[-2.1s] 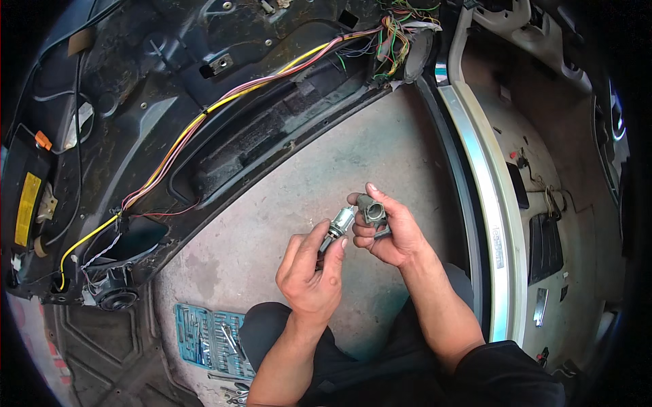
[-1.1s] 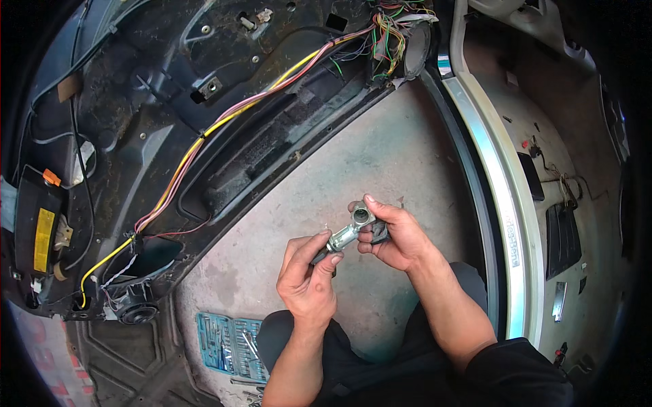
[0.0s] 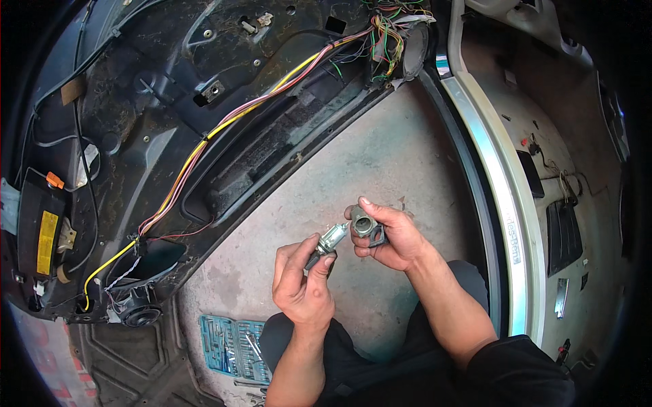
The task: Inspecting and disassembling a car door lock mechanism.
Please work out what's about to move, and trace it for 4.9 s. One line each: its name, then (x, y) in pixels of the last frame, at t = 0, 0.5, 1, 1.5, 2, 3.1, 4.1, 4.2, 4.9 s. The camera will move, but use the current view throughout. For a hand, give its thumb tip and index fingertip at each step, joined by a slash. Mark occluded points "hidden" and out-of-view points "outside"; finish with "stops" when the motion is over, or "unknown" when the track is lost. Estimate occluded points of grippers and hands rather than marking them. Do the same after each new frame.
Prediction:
silver lock cylinder: (332, 237) (353, 233) (352, 232) (351, 231) (359, 229) (361, 207) stops
grey metal lock housing with lever: (366, 226) (365, 223) (367, 233) (369, 233) (376, 230) (374, 237) (380, 217) stops
bunch of black-headed car keys: (314, 260) (342, 257) (346, 248) (340, 247) (346, 248) (345, 240) (345, 239) (347, 238) (349, 244)
left hand: (330, 254)/(315, 236) (346, 254)/(336, 239) (348, 249)/(340, 233) (347, 247)/(336, 234) (355, 241)/(344, 237) (348, 243)/(342, 240) (357, 244)/(354, 239) (355, 242)/(353, 237) (347, 237)/(348, 239)
right hand: (366, 196)/(350, 215) (364, 197)/(352, 215) (355, 205)/(353, 222) (353, 208)/(353, 221) (361, 205)/(359, 211) (357, 218)/(359, 184) (359, 218)/(360, 195) stops

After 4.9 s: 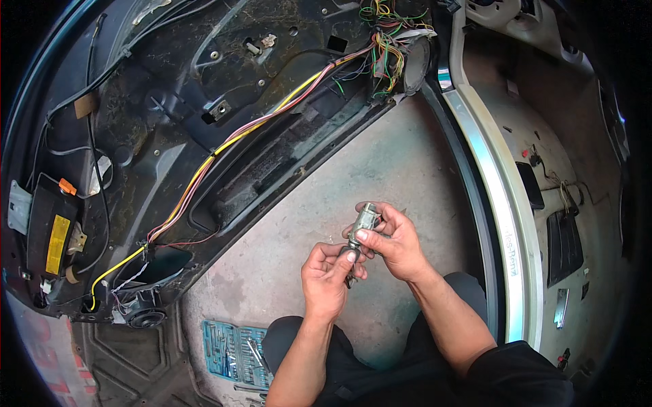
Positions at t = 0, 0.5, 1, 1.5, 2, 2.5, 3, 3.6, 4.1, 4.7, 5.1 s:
silver lock cylinder: (365, 221) (360, 226) (356, 226) (354, 228) (354, 226) (365, 211) (366, 211) (370, 209) (353, 224) stops
grey metal lock housing with lever: (381, 232) (375, 252) (373, 252) (370, 254) (371, 241) (373, 247) (373, 248) (377, 246) (365, 257) (369, 250) (367, 241)
bunch of black-headed car keys: (348, 255) (347, 265) (343, 259) (344, 263) (343, 259) (338, 262) (343, 265) (340, 270) (337, 249) (341, 257) (330, 259)
left hand: (347, 249)/(347, 251) (345, 251)/(345, 256) (349, 255)/(342, 257) (350, 256)/(344, 256) (347, 255)/(342, 253) (348, 259)/(338, 256) (348, 262)/(341, 259) (342, 265)/(334, 263) (345, 249)/(335, 240) (349, 250)/(340, 244) (343, 248)/(333, 240)
right hand: (360, 232)/(358, 208) (357, 236)/(352, 214) (359, 232)/(349, 212) (358, 231)/(347, 215) (354, 242)/(350, 212) (360, 233)/(360, 203) (364, 231)/(361, 198) (365, 229)/(366, 195) (353, 236)/(349, 209) (362, 223)/(350, 214) (348, 242)/(350, 208)

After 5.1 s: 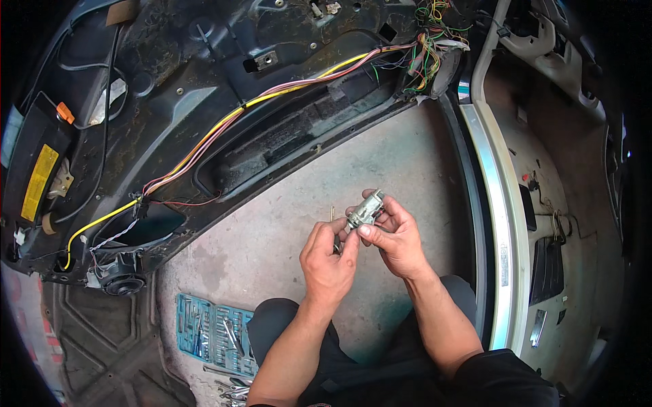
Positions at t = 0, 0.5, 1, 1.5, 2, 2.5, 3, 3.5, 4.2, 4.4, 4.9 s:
silver lock cylinder: (366, 210) (384, 196) (377, 200) (370, 205) (381, 199) (374, 200) (374, 207) (369, 207) (376, 204) stops
grey metal lock housing with lever: (379, 228) (388, 227) (382, 235) (377, 236) (390, 236) (389, 234) (385, 237) stops
bunch of black-headed car keys: (338, 242) (346, 241) (354, 230) (353, 231) (358, 233) (357, 228) (352, 233) (352, 234) (352, 230) (354, 238) (353, 227)
left hand: (353, 232)/(344, 223) (351, 240)/(351, 231) (352, 240)/(351, 228) (355, 238)/(352, 227) (356, 240)/(356, 225) (355, 234)/(353, 218) (352, 233)/(358, 233) (357, 238)/(355, 228) (357, 235)/(349, 220) (352, 233)/(352, 219) (354, 234)/(350, 225)
right hand: (362, 226)/(365, 193) (383, 204)/(379, 185) (370, 213)/(371, 190) (362, 219)/(366, 200) (379, 212)/(375, 190) (387, 205)/(371, 188) (381, 208)/(367, 202) (378, 207)/(366, 206) (368, 218)/(366, 194) (368, 219)/(367, 195) (379, 209)/(368, 201)

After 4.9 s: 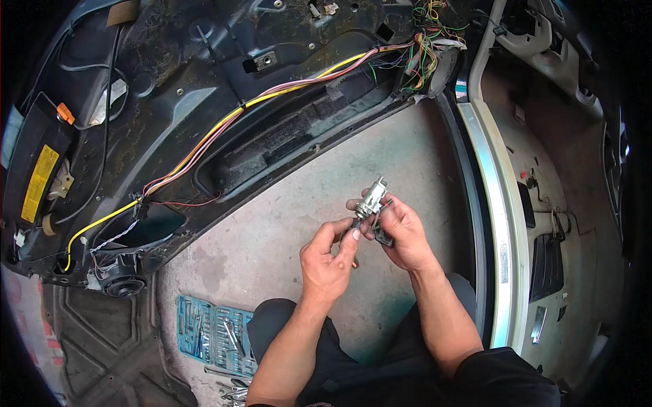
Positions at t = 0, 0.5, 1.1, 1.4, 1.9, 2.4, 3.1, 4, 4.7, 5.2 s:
silver lock cylinder: (372, 199) (379, 205) (381, 206) (377, 211) (372, 212) (376, 208) (367, 209) (356, 210) (366, 212) (365, 199)
bunch of black-headed car keys: (354, 226) (360, 232) (365, 229) (356, 247) (351, 241) (354, 237) (359, 256) (364, 257) (354, 246) (341, 221)
left hand: (355, 233)/(351, 223) (357, 233)/(358, 227) (365, 231)/(361, 222) (350, 230)/(357, 236) (360, 236)/(354, 237) (363, 235)/(353, 228) (351, 225)/(355, 221) (358, 236)/(366, 227) (347, 223)/(350, 212) (347, 219)/(344, 214)
right hand: (380, 208)/(369, 199) (391, 199)/(373, 195) (390, 200)/(373, 200) (389, 208)/(370, 201) (380, 208)/(364, 204) (370, 227)/(366, 199) (354, 225)/(361, 205) (356, 229)/(371, 210) (351, 229)/(367, 205) (379, 206)/(358, 204)

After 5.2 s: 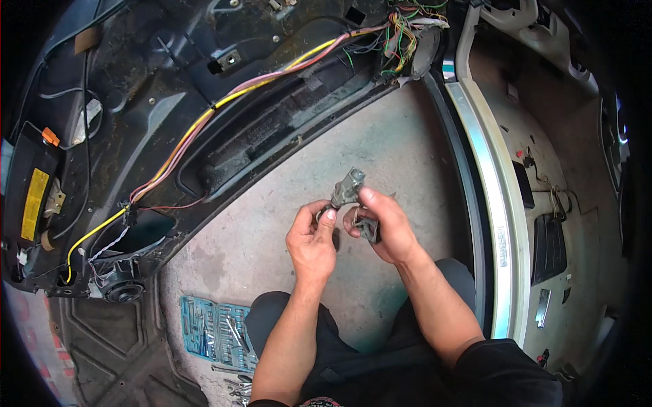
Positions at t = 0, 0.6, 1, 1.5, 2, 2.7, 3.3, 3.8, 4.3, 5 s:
silver lock cylinder: (347, 188) (339, 188) (323, 184) (322, 184) (344, 204) (355, 198) (362, 199) (362, 203) stops
grey metal lock housing with lever: (367, 228) (363, 236) (367, 233) (363, 236) (358, 230) (364, 229) (374, 213) (377, 212) stops
bunch of black-headed car keys: (325, 213) (318, 211) (311, 212) (305, 211) (331, 223) (340, 223) (343, 226) (346, 231) (350, 232) (345, 235)
left hand: (330, 210)/(328, 205) (325, 205)/(323, 193) (320, 204)/(322, 198) (316, 204)/(315, 196) (338, 220)/(326, 202) (338, 226)/(333, 225) (346, 228)/(341, 228) (350, 232)/(343, 233) stops
right hand: (361, 195)/(340, 194) (381, 179)/(330, 198) (376, 180)/(328, 195) (375, 180)/(329, 192) (353, 190)/(337, 189) (350, 210)/(353, 178) (348, 220)/(360, 177) (355, 225)/(359, 182) stops

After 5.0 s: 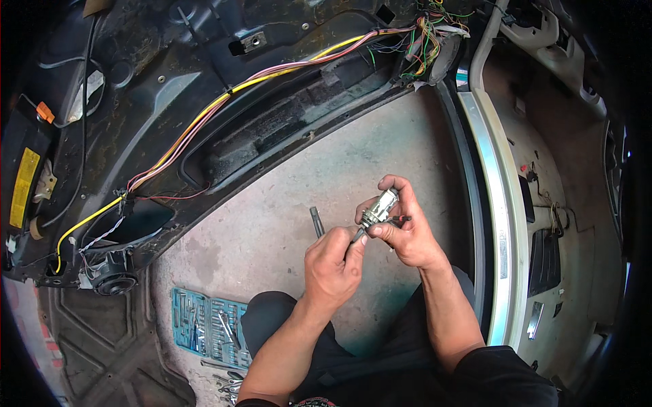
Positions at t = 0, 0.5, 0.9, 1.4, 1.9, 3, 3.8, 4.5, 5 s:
silver lock cylinder: (380, 209) (377, 211) (384, 209) (383, 205) (383, 206) (382, 215) (392, 215) (390, 219) (387, 219)
grey metal lock housing with lever: (395, 221) (392, 222) (400, 222) (399, 217) (399, 217) (400, 221) (410, 220) (407, 225) (405, 225)
left hand: (362, 235)/(354, 238) (356, 240)/(352, 237) (366, 245)/(357, 233) (362, 241)/(354, 221) (363, 234)/(358, 225) (359, 236)/(354, 232) (369, 239)/(359, 239) (371, 247)/(362, 250) (371, 242)/(362, 242)
right hand: (368, 229)/(377, 187) (367, 231)/(375, 192) (375, 230)/(384, 189) (370, 225)/(384, 185) (371, 226)/(383, 186) (368, 235)/(384, 204) (378, 237)/(391, 205) (376, 244)/(391, 209) (375, 243)/(389, 210)

